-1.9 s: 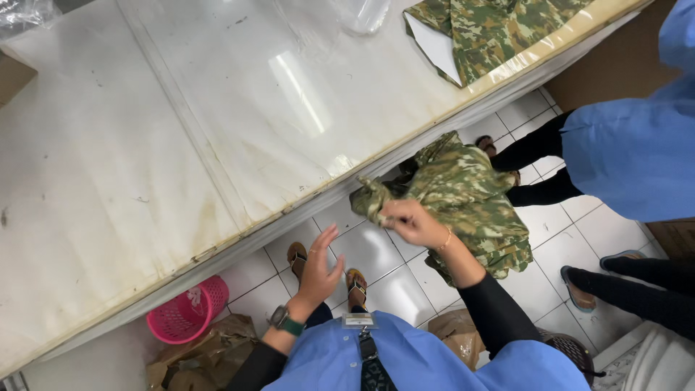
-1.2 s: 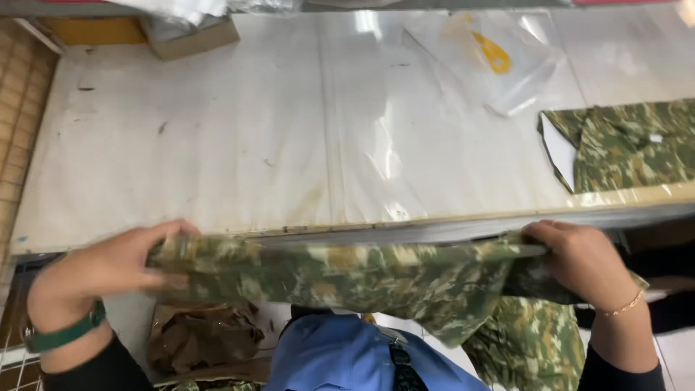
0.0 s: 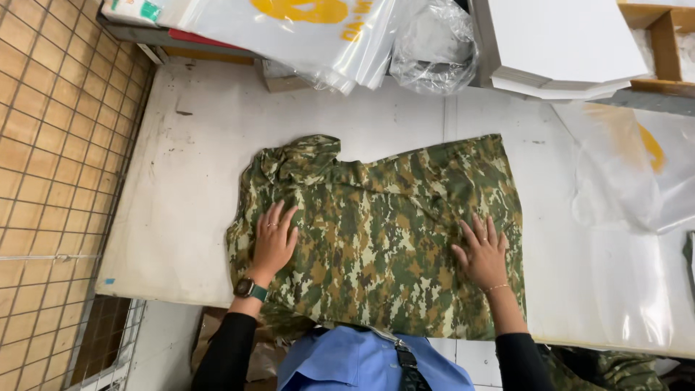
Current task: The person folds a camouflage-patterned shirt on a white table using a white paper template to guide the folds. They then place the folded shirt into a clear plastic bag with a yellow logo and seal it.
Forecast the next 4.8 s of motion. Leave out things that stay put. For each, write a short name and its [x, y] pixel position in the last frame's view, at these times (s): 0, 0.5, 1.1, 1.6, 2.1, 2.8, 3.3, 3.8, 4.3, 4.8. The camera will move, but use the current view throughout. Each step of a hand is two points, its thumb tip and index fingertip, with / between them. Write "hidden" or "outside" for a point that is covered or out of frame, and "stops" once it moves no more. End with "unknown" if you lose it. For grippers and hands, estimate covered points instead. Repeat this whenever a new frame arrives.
camouflage shirt: [378, 241] [387, 231] [390, 189] [391, 191] [386, 198] [387, 229] stops
white paper template: hidden hidden hidden hidden hidden hidden [589, 8] [586, 5] [520, 98] [350, 226]
left hand: [295, 228]/[296, 207] [286, 178]/[267, 166] [294, 156]/[296, 147] [310, 134]/[292, 113] [342, 253]/[335, 228] [223, 275]/[207, 258] [225, 273]/[231, 262] [226, 273]/[233, 263] [383, 247]/[372, 205] [294, 233]/[297, 239]
right hand: [453, 246]/[460, 223] [492, 213]/[495, 209] [491, 167]/[502, 154] [495, 144]/[505, 128] [432, 256]/[435, 233] [529, 194]/[531, 189] [543, 71]/[505, 42] [540, 69]/[516, 44] [431, 158]/[434, 100] [454, 192]/[499, 164]

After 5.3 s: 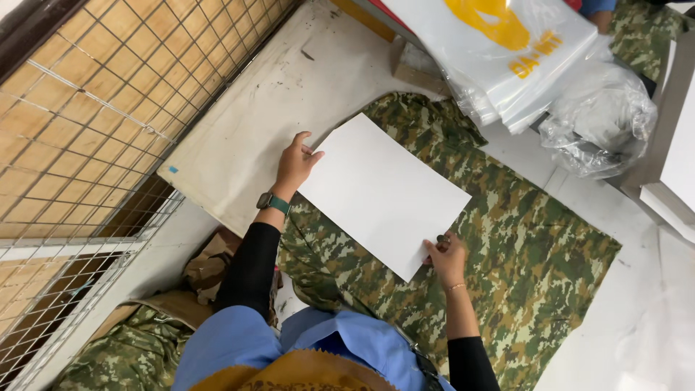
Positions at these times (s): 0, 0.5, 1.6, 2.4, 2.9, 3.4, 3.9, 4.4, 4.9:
camouflage shirt: [467, 239] [467, 239] [447, 251] [471, 227] [474, 229] [456, 270] [442, 271] [448, 283] [438, 292]
white paper template: [380, 195] [378, 190] [354, 202] stops
left hand: [323, 154]/[309, 136] [293, 192]/[292, 188] [279, 247]/[261, 234] [403, 206]/[394, 193] [408, 219]/[412, 194] [384, 246]/[387, 238] [447, 166]/[433, 127] [333, 244]/[355, 251] [328, 257]/[341, 263]
right hand: [428, 241]/[444, 233] [425, 243]/[441, 236] outside [560, 320]/[553, 316] [516, 300]/[537, 288] [495, 346]/[522, 334] [565, 287]/[568, 269] [576, 378]/[572, 369] [523, 334]/[540, 322]

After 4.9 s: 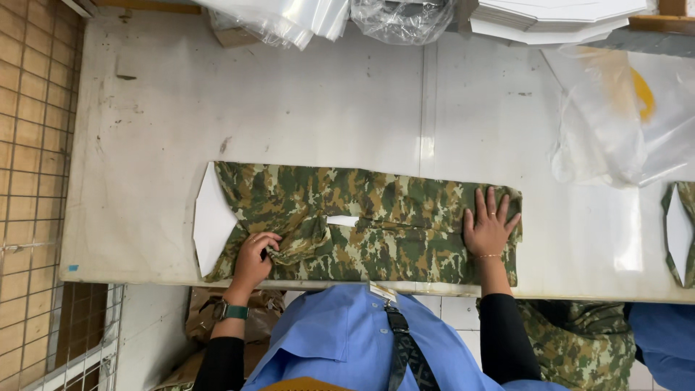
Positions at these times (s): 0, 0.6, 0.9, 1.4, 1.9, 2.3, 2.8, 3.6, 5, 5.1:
camouflage shirt: [369, 225] [394, 226] [392, 222] [392, 228] [391, 224] [397, 221] [392, 212] [386, 231] [375, 219] [369, 219]
small clear plastic clip: hidden hidden hidden hidden hidden hidden hidden [266, 207] [249, 218] [236, 221]
left hand: [265, 255]/[277, 253] [264, 228]/[259, 220] [273, 212]/[269, 213] [271, 207]/[269, 208] [263, 205]/[264, 202] [269, 209]/[257, 200] [265, 207]/[272, 208] [264, 219]/[269, 211] [251, 226]/[250, 210] [235, 228]/[234, 214]
right hand: [468, 211]/[477, 191] [324, 207]/[322, 195] [281, 221]/[282, 222] [285, 216]/[284, 218] [270, 230]/[271, 229] [278, 238]/[275, 230] outside [281, 196]/[276, 202] [331, 212]/[318, 188] [377, 194]/[369, 171]

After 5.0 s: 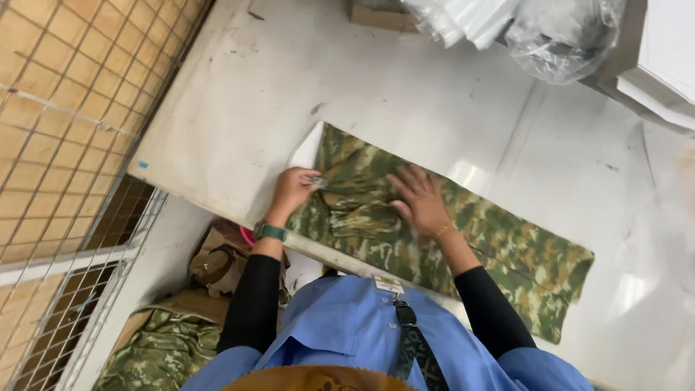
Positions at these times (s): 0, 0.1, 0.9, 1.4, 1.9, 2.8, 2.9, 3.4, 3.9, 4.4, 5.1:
camouflage shirt: [434, 228] [426, 226] [469, 238] [401, 212] [398, 199] [423, 204] [421, 205] [423, 200] [424, 197] [423, 204] [424, 204]
left hand: [315, 190]/[320, 175] [300, 186]/[305, 173] [433, 227]/[433, 222] [359, 269]/[356, 257] [351, 207]/[348, 216] [407, 134]/[403, 131] [408, 132]/[403, 129] [406, 137]/[394, 135] [408, 138]/[397, 135] [404, 132]/[394, 129] [405, 132]/[395, 124]
right hand: [395, 205]/[392, 179] [442, 206]/[444, 181] [641, 282]/[634, 261] [336, 197]/[346, 174] [467, 209]/[473, 212] [490, 181]/[486, 186] [490, 183]/[486, 190] [386, 186]/[391, 187] [405, 271]/[389, 255] [441, 159]/[441, 140] [565, 167]/[536, 177]

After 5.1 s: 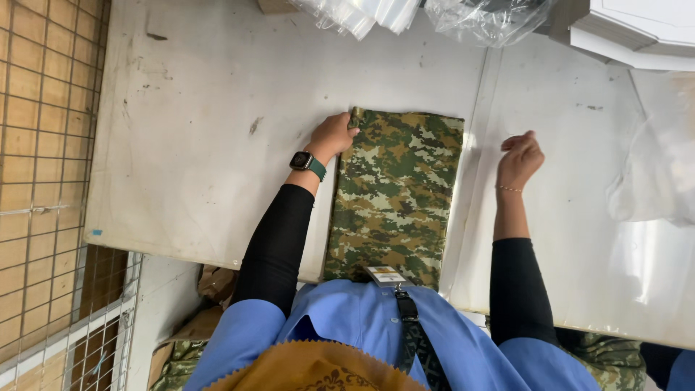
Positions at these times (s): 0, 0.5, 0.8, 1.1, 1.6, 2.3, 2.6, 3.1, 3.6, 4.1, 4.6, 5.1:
white paper template: hidden hidden hidden hidden [406, 120] [406, 118] [421, 118] stops
clear plastic bag with yellow logo: hidden hidden hidden hidden hidden hidden hidden hidden hidden [680, 131] [475, 200] [378, 173]
pile of clear plastic bags with yellow logos: [657, 150] [657, 150] [657, 150] [657, 150] [657, 150] [657, 150] [657, 150] outside outside [676, 151] [692, 148] [692, 148]
left hand: [356, 127]/[345, 118] [356, 134]/[342, 130] [362, 130]/[361, 121] [363, 132]/[359, 126] [362, 123]/[354, 126] [412, 176]/[414, 155] [418, 182]/[426, 153] [419, 183]/[424, 155] [418, 182]/[425, 156] [418, 182]/[425, 157] [453, 189]/[451, 163] [345, 175]/[307, 154]
right hand: [534, 132]/[506, 149] [454, 147]/[459, 148] [447, 146]/[447, 135] [447, 153]/[451, 138] [446, 141]/[450, 143] [411, 159]/[405, 131] [568, 132]/[567, 116] [674, 192]/[671, 196] [642, 169]/[644, 154] [654, 166]/[651, 164] [420, 254]/[422, 253] [429, 234]/[439, 219]

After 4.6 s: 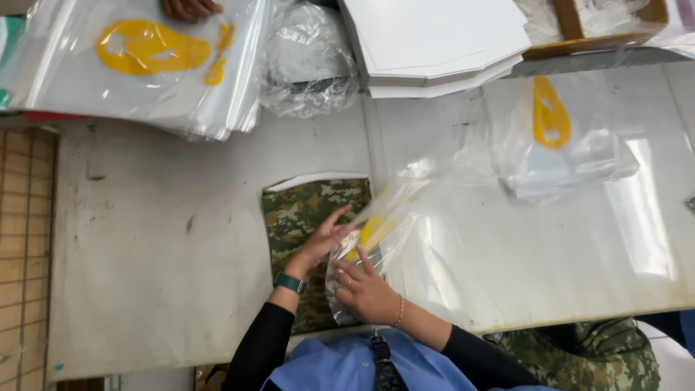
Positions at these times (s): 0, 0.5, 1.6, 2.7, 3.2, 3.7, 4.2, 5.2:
camouflage shirt: [315, 250] [315, 250] [315, 250] [326, 252] [373, 214] [443, 248] [380, 239] [364, 239]
white paper template: [316, 178] [316, 178] [316, 178] [285, 180] [399, 229] [522, 282] [454, 258] [427, 271]
clear plastic bag with yellow logo: [375, 230] [291, 232] [278, 241] [242, 217] [226, 201] [237, 193] [234, 197] [233, 202]
left hand: [351, 226]/[352, 205] [265, 243]/[219, 235] [318, 268]/[319, 277] [224, 294]/[231, 273] [235, 259]/[241, 237] [278, 244]/[287, 225] [285, 259]/[292, 235] [293, 279]/[291, 283]
right hand: [338, 294]/[340, 292] [357, 273]/[360, 256] [326, 271]/[338, 285] [306, 199]/[302, 170] [418, 193]/[441, 182] [498, 289]/[516, 269] [438, 263]/[450, 246] [310, 272]/[307, 268]

